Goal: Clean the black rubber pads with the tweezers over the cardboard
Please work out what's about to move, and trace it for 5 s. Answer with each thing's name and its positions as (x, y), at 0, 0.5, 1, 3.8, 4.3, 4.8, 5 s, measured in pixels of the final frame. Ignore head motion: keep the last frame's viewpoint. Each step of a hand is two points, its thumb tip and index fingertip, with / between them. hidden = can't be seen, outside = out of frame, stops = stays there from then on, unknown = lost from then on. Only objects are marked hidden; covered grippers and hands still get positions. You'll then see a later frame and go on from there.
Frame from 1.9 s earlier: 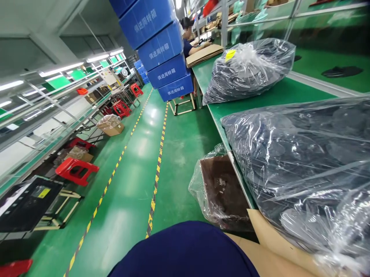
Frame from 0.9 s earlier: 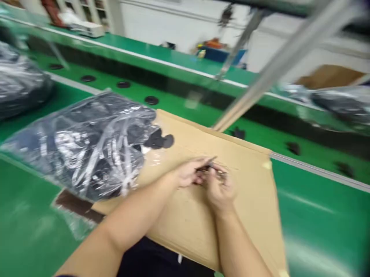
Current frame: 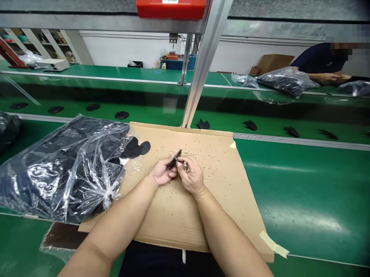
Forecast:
metal tweezers with cream handles: (185, 165) (186, 167) (203, 161) hidden hidden (187, 158) (185, 159)
small stack of black rubber pads: (174, 160) (175, 162) (172, 157) hidden hidden hidden (167, 153)
right hand: (179, 163)/(177, 159) (178, 163)/(177, 162) (196, 156)/(198, 151) unknown

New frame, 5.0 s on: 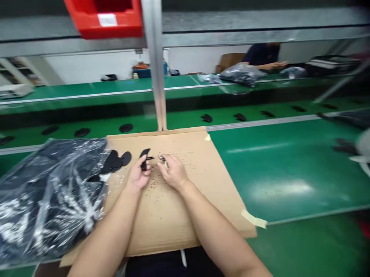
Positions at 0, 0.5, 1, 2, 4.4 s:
metal tweezers with cream handles: (162, 161) (159, 162) (159, 163) (156, 166) hidden
small stack of black rubber pads: (145, 158) (143, 159) (143, 159) (142, 161) (153, 154)
left hand: (145, 156)/(144, 158) (145, 156)/(143, 158) (144, 156)/(144, 157) (143, 156)/(143, 155) (150, 154)/(151, 154)
right hand: (158, 162)/(157, 156) (157, 164)/(157, 158) (159, 164)/(157, 159) (156, 169)/(154, 165) (115, 168)/(116, 168)

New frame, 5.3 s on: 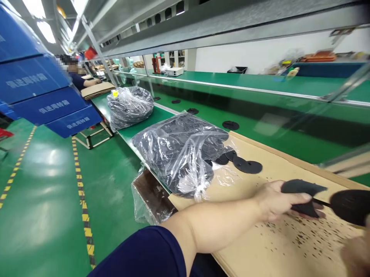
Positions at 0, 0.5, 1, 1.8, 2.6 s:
metal tweezers with cream handles: hidden outside outside (346, 228) (368, 239)
small stack of black rubber pads: (303, 195) (312, 206) (309, 205) (301, 203) (284, 188)
black oval rubber pad: (277, 186) (329, 214) (321, 211) (304, 205) (285, 188)
left hand: (314, 196)/(310, 190) (332, 213)/(322, 201) (331, 213)/(316, 197) (299, 199)/(303, 198) (293, 187)/(280, 171)

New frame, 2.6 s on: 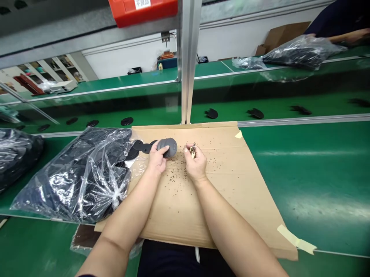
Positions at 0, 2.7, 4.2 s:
metal tweezers with cream handles: (193, 151) (186, 149) (182, 153)
heap of loose black rubber pads: hidden (122, 152) (149, 159)
left hand: (168, 145)/(162, 138) (120, 138)/(117, 141) (125, 134)/(118, 134)
right hand: (185, 148)/(185, 145) (179, 148)/(182, 145) (175, 151)/(177, 148)

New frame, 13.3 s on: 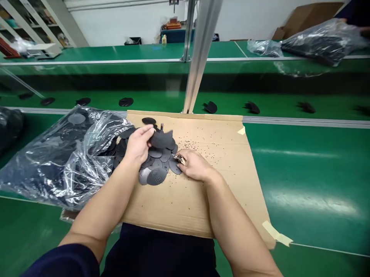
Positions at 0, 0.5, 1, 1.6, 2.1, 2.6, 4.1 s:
metal tweezers with cream handles: (180, 159) (195, 147) (189, 159) (182, 154) (181, 155) (183, 154) (181, 159)
small stack of black rubber pads: (162, 139) (153, 155) (160, 153) (162, 155) (162, 156) (162, 155) (164, 153)
black oval rubber pad: (175, 166) (183, 150) (178, 158) (168, 156) (168, 156) (168, 155) (166, 153)
left hand: (157, 127)/(153, 124) (151, 139)/(153, 139) (165, 151)/(165, 145) (167, 156)/(165, 150) (168, 156)/(167, 152) (168, 156)/(167, 150) (163, 151)/(165, 146)
right hand: (180, 164)/(176, 159) (183, 150)/(186, 147) (180, 157)/(181, 153) (170, 157)/(174, 156) (171, 155)/(173, 155) (172, 154)/(173, 155) (171, 158)/(172, 150)

